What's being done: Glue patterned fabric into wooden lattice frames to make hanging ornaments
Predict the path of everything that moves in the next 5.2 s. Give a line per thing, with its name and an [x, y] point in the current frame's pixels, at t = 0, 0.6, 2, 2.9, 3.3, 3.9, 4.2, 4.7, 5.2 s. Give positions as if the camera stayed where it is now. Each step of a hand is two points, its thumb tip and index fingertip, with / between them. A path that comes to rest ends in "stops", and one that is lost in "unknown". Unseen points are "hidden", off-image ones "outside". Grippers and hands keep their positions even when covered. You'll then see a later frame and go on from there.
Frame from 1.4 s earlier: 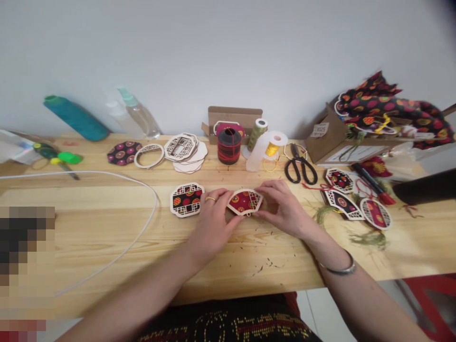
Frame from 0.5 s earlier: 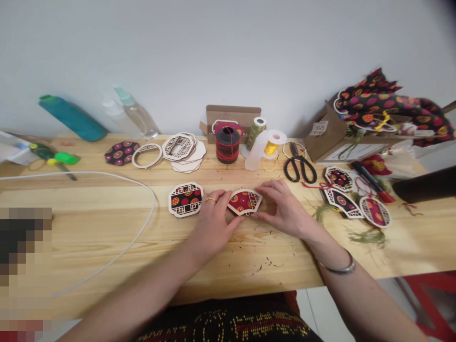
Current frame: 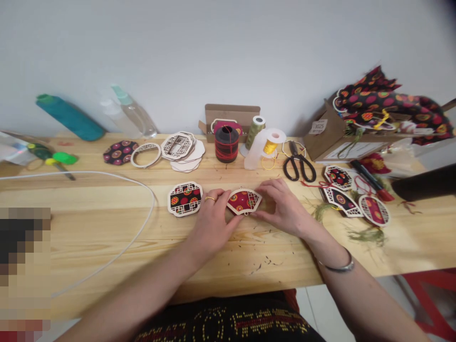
fan-shaped wooden lattice frame: [244, 201] [244, 202] [242, 200] [264, 225] [276, 250] [270, 237] [267, 230] [273, 234] [268, 230]
translucent white glue bottle: [255, 150] [255, 150] [255, 150] [255, 150] [254, 150] [253, 149] [255, 148] [263, 154] [278, 165]
left hand: [239, 212]/[233, 192] [238, 213]/[232, 192] [235, 209]/[231, 190] [251, 235]/[252, 203] [260, 260]/[268, 225] [261, 253]/[261, 217] [261, 248]/[257, 211] [267, 255]/[261, 217] [265, 249]/[257, 212]
right hand: [253, 213]/[253, 193] [252, 214]/[251, 192] [250, 211]/[248, 191] [274, 183]/[270, 170] [253, 167]/[257, 154] [246, 161]/[252, 159] [248, 159]/[252, 158] unknown

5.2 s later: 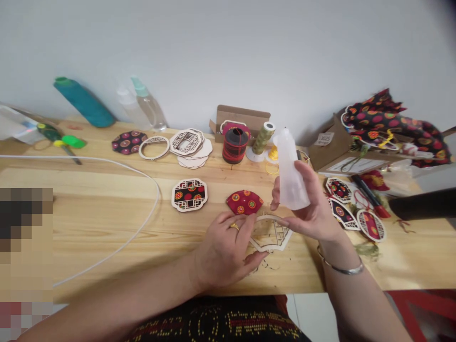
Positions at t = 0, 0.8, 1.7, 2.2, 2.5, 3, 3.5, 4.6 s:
fan-shaped wooden lattice frame: [270, 233] [269, 235] [267, 235] [267, 235] [268, 235] [262, 229] stops
translucent white glue bottle: [290, 171] [281, 173] [255, 188] [254, 188] [259, 184] [254, 187] [255, 188] [258, 187]
left hand: [266, 251]/[261, 215] [265, 254]/[260, 217] [264, 252]/[257, 217] [263, 254]/[256, 217] [264, 253]/[257, 217] [260, 245]/[250, 212] stops
right hand: [281, 223]/[295, 164] [281, 182]/[278, 161] [251, 194]/[258, 194] [249, 193]/[256, 193] [253, 189]/[258, 190] [250, 192]/[255, 191] [252, 191]/[256, 190] [254, 191]/[259, 191]

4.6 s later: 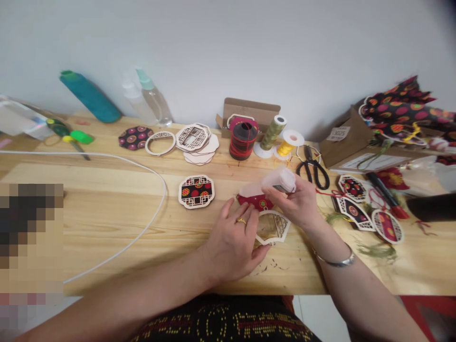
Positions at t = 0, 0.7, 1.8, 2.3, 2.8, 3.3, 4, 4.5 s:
translucent white glue bottle: [269, 184] [281, 174] [291, 175] [301, 179] [303, 181] [304, 184] [283, 193] [277, 196]
left hand: [268, 243]/[262, 210] [267, 239]/[259, 209] [265, 236]/[257, 208] [265, 235]/[257, 207] [264, 234]/[257, 207] [267, 238]/[260, 209] [270, 252]/[260, 222] [267, 246]/[258, 213]
right hand: [264, 188]/[269, 189] [276, 173]/[281, 178] [283, 177]/[289, 179] [291, 183]/[295, 183] [294, 186]/[298, 186] [295, 189]/[299, 190] [277, 199]/[279, 197] [270, 202]/[275, 202]

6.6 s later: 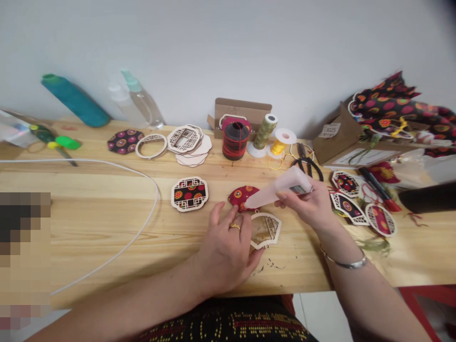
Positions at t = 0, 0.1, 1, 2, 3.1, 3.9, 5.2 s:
fan-shaped wooden lattice frame: [263, 230] [263, 230] [264, 231] [264, 230] [280, 251] [251, 198] [252, 199]
translucent white glue bottle: [280, 188] [284, 186] [294, 187] [296, 187] [311, 161] [289, 164] [290, 164]
left hand: [263, 246]/[253, 215] [263, 245]/[253, 216] [263, 246]/[254, 217] [263, 246]/[256, 217] [271, 267]/[268, 230] [250, 211]/[240, 190] [248, 211]/[241, 185]
right hand: [275, 193]/[278, 191] [281, 189]/[284, 190] [288, 191]/[291, 191] [289, 194]/[292, 193] [354, 191]/[325, 163] [282, 174]/[287, 163] [261, 212]/[257, 178]

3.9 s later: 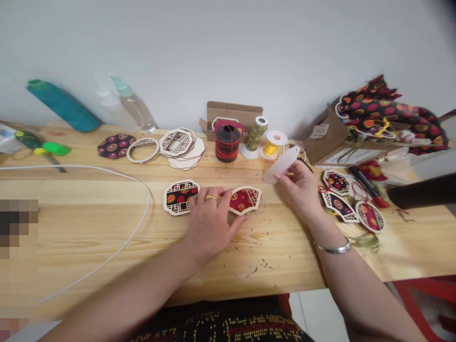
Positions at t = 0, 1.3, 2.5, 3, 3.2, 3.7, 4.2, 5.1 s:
left hand: [244, 213]/[233, 192] [241, 213]/[234, 187] [239, 214]/[236, 187] [240, 213]/[235, 182] [240, 215]/[236, 182] [238, 210]/[235, 180] [239, 210]/[240, 195] [239, 211]/[238, 196]
right hand: [275, 175]/[279, 164] [254, 213]/[250, 180] [257, 209]/[250, 186] [258, 209]/[250, 186] [258, 210]/[251, 186] [258, 210]/[251, 187] [257, 210]/[248, 197] [258, 211]/[249, 196]

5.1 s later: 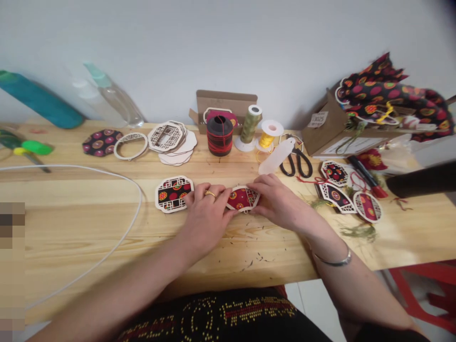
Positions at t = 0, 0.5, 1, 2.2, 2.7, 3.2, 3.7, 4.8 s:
left hand: [234, 206]/[233, 191] [237, 210]/[232, 191] [236, 209]/[232, 187] [237, 209]/[232, 189] [236, 209]/[234, 189] [236, 208]/[233, 188] [234, 208]/[232, 189] [222, 199]/[228, 176]
right hand: [252, 206]/[243, 191] [253, 211]/[248, 182] [253, 210]/[263, 197] [250, 207]/[260, 196] [251, 208]/[260, 196] [251, 208]/[260, 197] [249, 211]/[244, 188] [247, 209]/[244, 192]

